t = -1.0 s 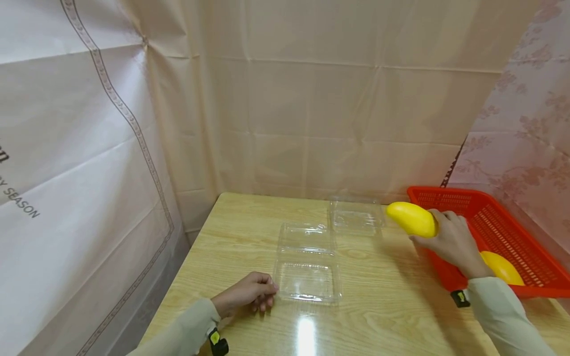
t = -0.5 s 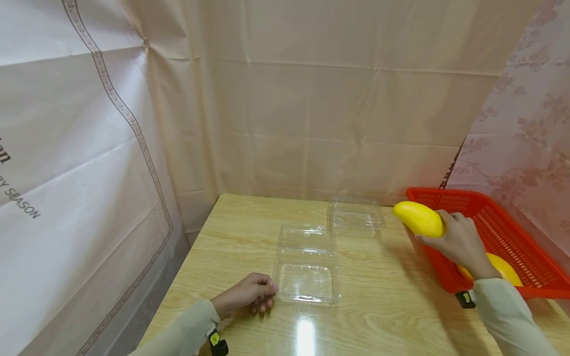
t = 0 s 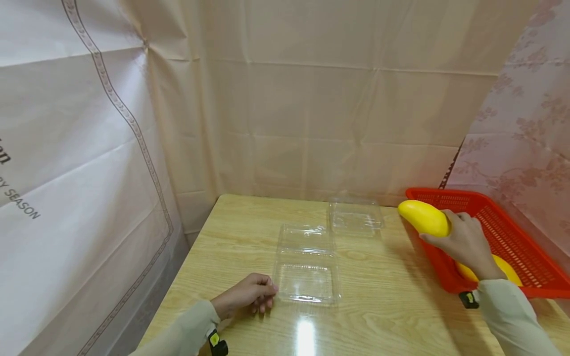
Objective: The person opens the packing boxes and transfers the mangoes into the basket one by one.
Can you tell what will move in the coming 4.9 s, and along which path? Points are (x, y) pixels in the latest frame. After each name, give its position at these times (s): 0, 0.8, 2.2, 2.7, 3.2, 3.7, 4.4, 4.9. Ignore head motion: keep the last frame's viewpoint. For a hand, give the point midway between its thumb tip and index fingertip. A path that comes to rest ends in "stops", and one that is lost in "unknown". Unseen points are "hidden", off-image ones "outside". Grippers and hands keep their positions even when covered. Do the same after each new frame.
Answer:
yellow mango: (424, 219) (438, 220) (449, 232) (451, 240) (452, 249) stops
right hand: (430, 224) (443, 227) (456, 241) (458, 249) (458, 247) (459, 245) (449, 238) (433, 234)

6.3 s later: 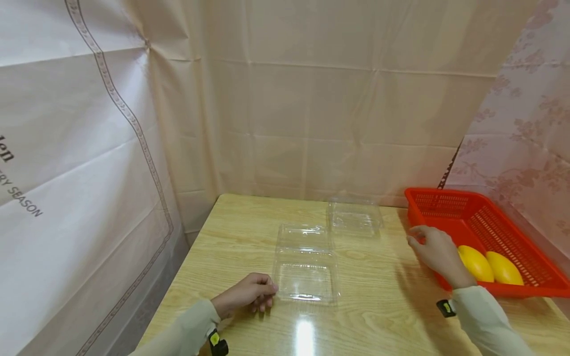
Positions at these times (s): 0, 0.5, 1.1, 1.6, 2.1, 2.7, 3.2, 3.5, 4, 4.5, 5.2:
right hand: (408, 235) (398, 238) (386, 244) (376, 246) (368, 249) (356, 251) (349, 252) (344, 252) (338, 253) (334, 250) (334, 248)

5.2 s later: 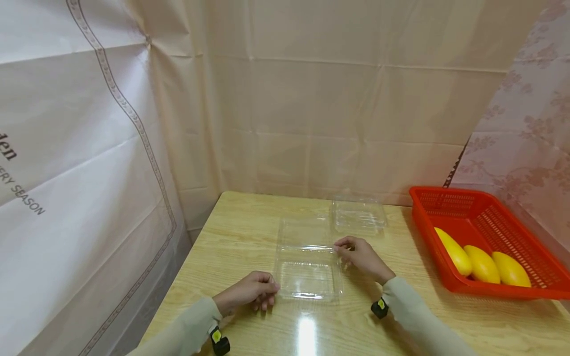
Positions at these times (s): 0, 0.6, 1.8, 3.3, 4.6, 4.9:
left hand: (278, 291) (278, 292) (278, 290) (277, 286) (277, 281) (278, 279)
right hand: (336, 247) (340, 250) (342, 261) stops

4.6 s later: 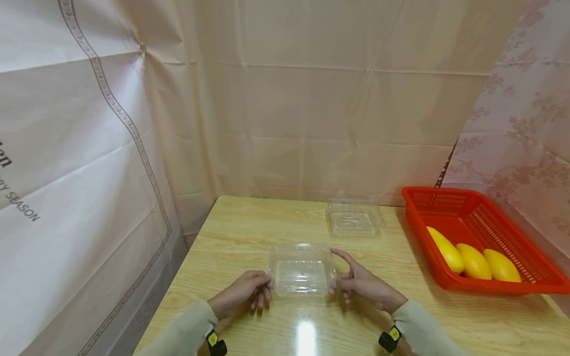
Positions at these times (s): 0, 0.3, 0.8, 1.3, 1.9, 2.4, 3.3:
clear plastic clamshell box: (302, 270) (301, 265) (301, 257) (301, 245) (301, 231) (296, 226) hidden
left hand: (273, 283) (274, 281) (273, 272) (275, 258) (276, 243) (271, 237) unknown
right hand: (333, 265) (334, 265) (333, 266) (332, 254) (330, 239) (323, 232) unknown

